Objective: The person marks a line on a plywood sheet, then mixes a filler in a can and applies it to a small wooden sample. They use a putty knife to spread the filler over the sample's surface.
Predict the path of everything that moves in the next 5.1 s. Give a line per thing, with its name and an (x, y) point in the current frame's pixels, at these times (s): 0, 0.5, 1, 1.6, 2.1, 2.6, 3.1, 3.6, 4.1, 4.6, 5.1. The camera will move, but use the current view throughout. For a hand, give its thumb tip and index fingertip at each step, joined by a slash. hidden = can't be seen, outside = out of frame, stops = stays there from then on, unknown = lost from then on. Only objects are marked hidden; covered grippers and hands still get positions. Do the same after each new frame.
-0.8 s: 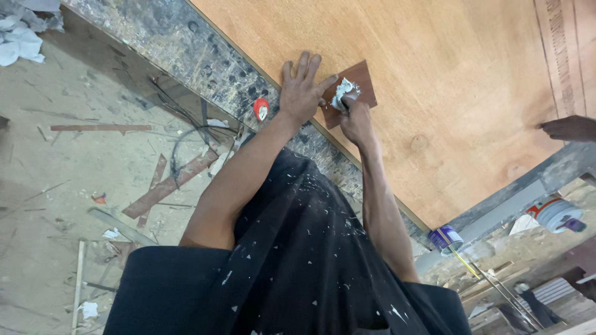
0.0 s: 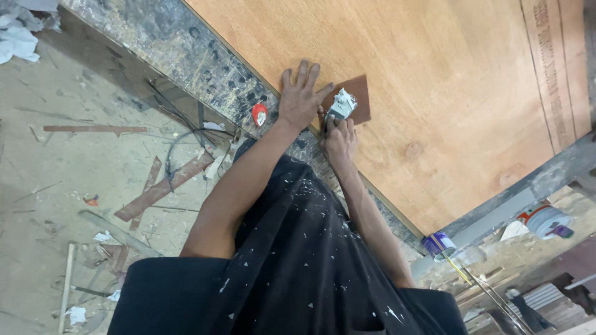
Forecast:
small dark brown wooden sample: (345, 102) (340, 118) (329, 126) (333, 113) (334, 113) (347, 103) stops
small putty knife: (333, 119) (345, 108) (345, 129) (349, 116) (344, 117) (346, 105) (359, 98) (334, 113) (345, 107) (364, 107) (332, 131)
left hand: (323, 104)/(335, 80) (325, 101)/(338, 89) (330, 100)/(345, 87) (319, 104)/(333, 86) (318, 107)/(335, 86) (326, 103)/(337, 77) (327, 110)/(341, 76) (326, 106)/(339, 76) (324, 106)/(338, 78) (320, 125)/(336, 81) (321, 125)/(335, 82)
right hand: (324, 127)/(327, 116) (348, 111)/(338, 104) (345, 139)/(338, 123) (346, 121)/(337, 114) (337, 116)/(335, 103) (334, 123)/(341, 101) (351, 107)/(346, 98) (340, 119)/(332, 110) (329, 117)/(345, 97) (358, 116)/(353, 105) (343, 133)/(336, 120)

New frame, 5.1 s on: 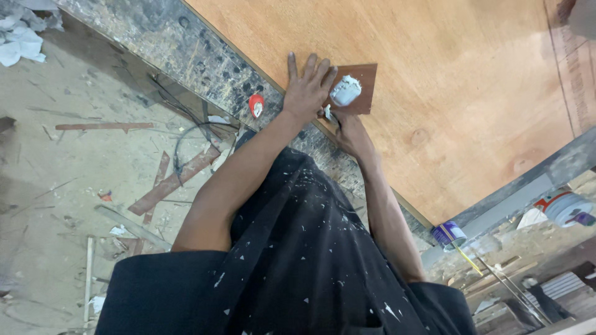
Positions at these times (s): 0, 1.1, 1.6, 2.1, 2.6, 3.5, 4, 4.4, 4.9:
small putty knife: (332, 117) (347, 83) (337, 113) (336, 101) (359, 99) (342, 99) (344, 112) (367, 87) (339, 90)
left hand: (320, 112)/(334, 66) (321, 113)/(336, 65) (325, 103)/(339, 63) (326, 91)/(338, 67) (321, 115)/(336, 68) (326, 87)/(339, 65) (324, 106)/(340, 66) stops
right hand: (344, 119)/(336, 106) (352, 94)/(343, 79) (348, 117)/(338, 107) (322, 107)/(334, 96) (360, 106)/(356, 95) (336, 109)/(340, 101) (348, 124)/(347, 111) (363, 95)/(352, 87) (344, 101)/(343, 91)

